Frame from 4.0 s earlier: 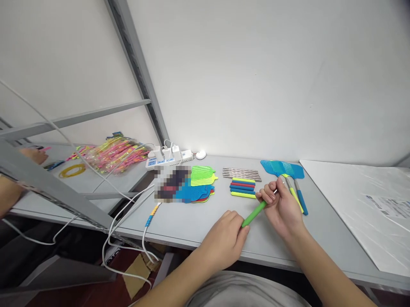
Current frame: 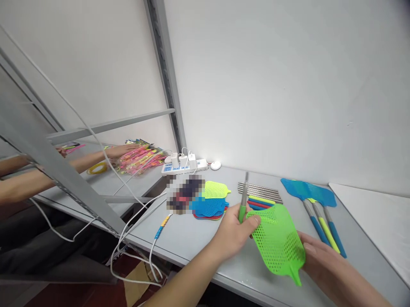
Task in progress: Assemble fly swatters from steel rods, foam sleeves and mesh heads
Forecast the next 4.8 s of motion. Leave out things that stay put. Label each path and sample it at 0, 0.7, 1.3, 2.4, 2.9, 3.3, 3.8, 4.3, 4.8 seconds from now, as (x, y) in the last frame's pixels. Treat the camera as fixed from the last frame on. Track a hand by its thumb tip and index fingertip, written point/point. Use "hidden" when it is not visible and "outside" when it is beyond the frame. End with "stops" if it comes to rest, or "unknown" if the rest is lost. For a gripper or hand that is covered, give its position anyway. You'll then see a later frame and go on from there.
steel rod with green foam sleeve: (243, 205) (270, 251) (269, 247) (273, 261) (316, 277) (297, 256) (259, 259) (248, 249) (248, 264)
green mesh swatter head: (278, 240) (349, 239) (342, 241) (354, 254) (399, 273) outside (371, 292) outside outside
left hand: (261, 216)/(250, 221) (271, 255)/(265, 258) (268, 251)/(264, 257) (270, 264)/(263, 273) (308, 285)/(298, 288) (307, 281)/(313, 280) (285, 255)/(281, 282) (243, 234)/(242, 263) (292, 261)/(292, 297)
right hand: (295, 244)/(278, 240) (340, 244)/(331, 263) (330, 246)/(324, 265) (325, 257)/(326, 284) (327, 266)/(328, 295) (345, 256)/(348, 295) (298, 259)/(308, 297) (340, 262)/(345, 302) (329, 269)/outside

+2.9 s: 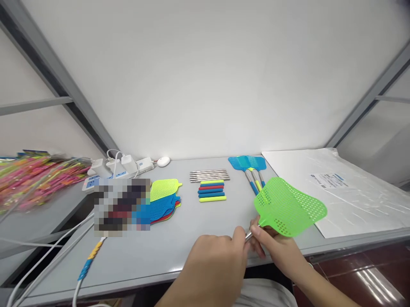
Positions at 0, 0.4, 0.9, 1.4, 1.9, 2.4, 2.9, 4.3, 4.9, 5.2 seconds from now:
steel rod with green foam sleeve: (247, 237) (233, 227) (202, 247) (188, 244) (189, 259) (167, 248) (183, 238) (242, 239) (238, 237) (242, 239)
green mesh swatter head: (289, 208) (304, 209) (276, 230) (303, 221) (303, 230) (337, 219) (375, 203) outside outside (400, 191)
left hand: (242, 247)/(238, 252) (239, 246)/(244, 241) (223, 232)/(224, 256) (179, 232)/(181, 262) (224, 236)/(229, 266) (161, 231)/(156, 269) (137, 230)/(137, 267) (230, 226)/(220, 252) (174, 228)/(165, 268) (195, 228)/(199, 262)
right hand: (252, 225)/(256, 246) (263, 210)/(268, 238) (231, 231)/(242, 257) (259, 217)/(265, 245) (254, 226)/(261, 255) (286, 205)/(300, 234) (315, 196)/(330, 221) (279, 218)/(290, 247) (315, 204)/(335, 233) (287, 210)/(297, 237)

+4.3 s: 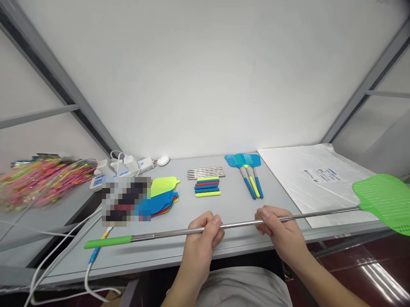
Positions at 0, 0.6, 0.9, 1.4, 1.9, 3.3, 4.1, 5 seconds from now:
steel rod with green foam sleeve: (227, 226) (222, 223) (227, 225) (226, 219) (229, 222) (245, 215) (262, 228) (273, 225)
green mesh swatter head: (388, 202) (368, 175) (351, 177) (350, 172) (357, 183) (398, 176) hidden (386, 216)
left hand: (217, 214)/(208, 237) (166, 215)/(159, 247) (185, 216)/(189, 244) (201, 209)/(207, 239) (192, 212)/(192, 242) (159, 217)/(165, 240) (192, 215)/(201, 241) (213, 213)/(218, 239)
right hand: (261, 208)/(272, 233) (293, 194)/(310, 219) (268, 200)/(277, 223) (229, 202)/(242, 225) (228, 207)/(241, 233) (254, 200)/(259, 220) (239, 219)/(247, 236) (233, 217)/(242, 235)

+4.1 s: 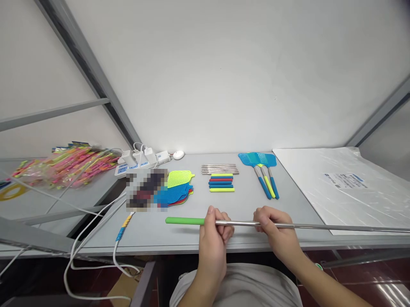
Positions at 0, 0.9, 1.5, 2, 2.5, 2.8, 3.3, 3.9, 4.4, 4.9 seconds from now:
steel rod with green foam sleeve: (282, 226) (294, 224) (271, 214) (291, 210) (301, 218) (263, 211) (273, 216) (236, 207) (246, 214) (250, 212)
green mesh swatter head: hidden outside outside outside outside (401, 196) (397, 201) (334, 193) (321, 207) (314, 182)
left hand: (211, 206)/(219, 231) (230, 207)/(235, 232) (172, 200)/(178, 208) (199, 200)/(203, 209) (208, 201)/(212, 209) (187, 200)/(190, 207) (209, 202)/(215, 212) (183, 200)/(186, 205) (219, 200)/(228, 206) (243, 209)/(245, 230)
right hand: (257, 215)/(264, 232) (251, 212)/(260, 230) (266, 201)/(275, 222) (270, 197)/(276, 219) (262, 207)/(274, 227) (274, 197)/(282, 218) (256, 205)/(266, 228) (306, 186)/(289, 193) (279, 199)/(257, 186) (277, 191)/(252, 183)

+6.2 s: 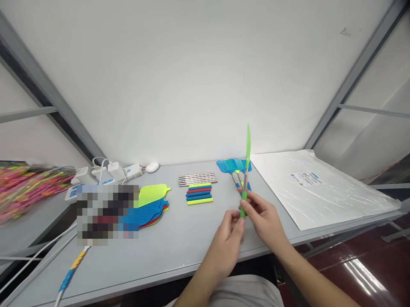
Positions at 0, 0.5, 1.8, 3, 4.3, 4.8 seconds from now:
steel rod with green foam sleeve: (244, 196) (240, 185) (238, 180) (228, 186) stops
green mesh swatter head: (249, 147) (234, 162) (230, 165) stops
yellow foam sleeve: (200, 201) (200, 201) (200, 201) (199, 205) (205, 216) (204, 226)
bare steel rod: hidden hidden hidden (199, 176) (229, 178) (247, 209)
left hand: (239, 215)/(244, 218) (193, 210)/(196, 205) (193, 213)/(196, 215) (199, 219)/(200, 212) (204, 221)/(206, 213) (201, 231)/(206, 232)
right hand: (242, 201)/(237, 190) (243, 182)/(243, 177) (240, 183)/(239, 180) (196, 174)/(196, 175) (228, 178)/(227, 177) (248, 203)/(249, 208)

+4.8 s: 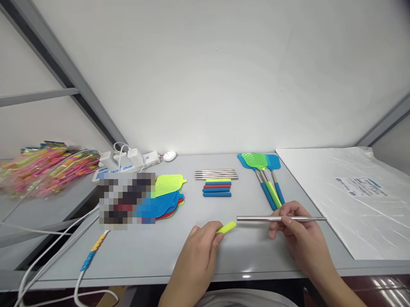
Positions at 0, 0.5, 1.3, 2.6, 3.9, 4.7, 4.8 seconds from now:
yellow foam sleeve: (223, 229) (222, 233) (228, 227) (232, 224) (242, 221) (232, 243) (221, 253)
bare steel rod: (281, 219) (277, 223) (223, 211) (225, 216) (258, 215) (256, 217) (246, 221)
left hand: (220, 236)/(225, 237) (221, 236)/(227, 237) (231, 232)/(234, 227) (232, 231)/(231, 236) (236, 233)/(234, 234) (216, 267)/(211, 284) (209, 281)/(203, 299)
right hand: (282, 213)/(284, 218) (277, 219)/(276, 221) (222, 185)/(220, 211) (217, 192)/(232, 215) (268, 179)/(273, 206) (280, 180)/(276, 198) (268, 176)/(263, 196)

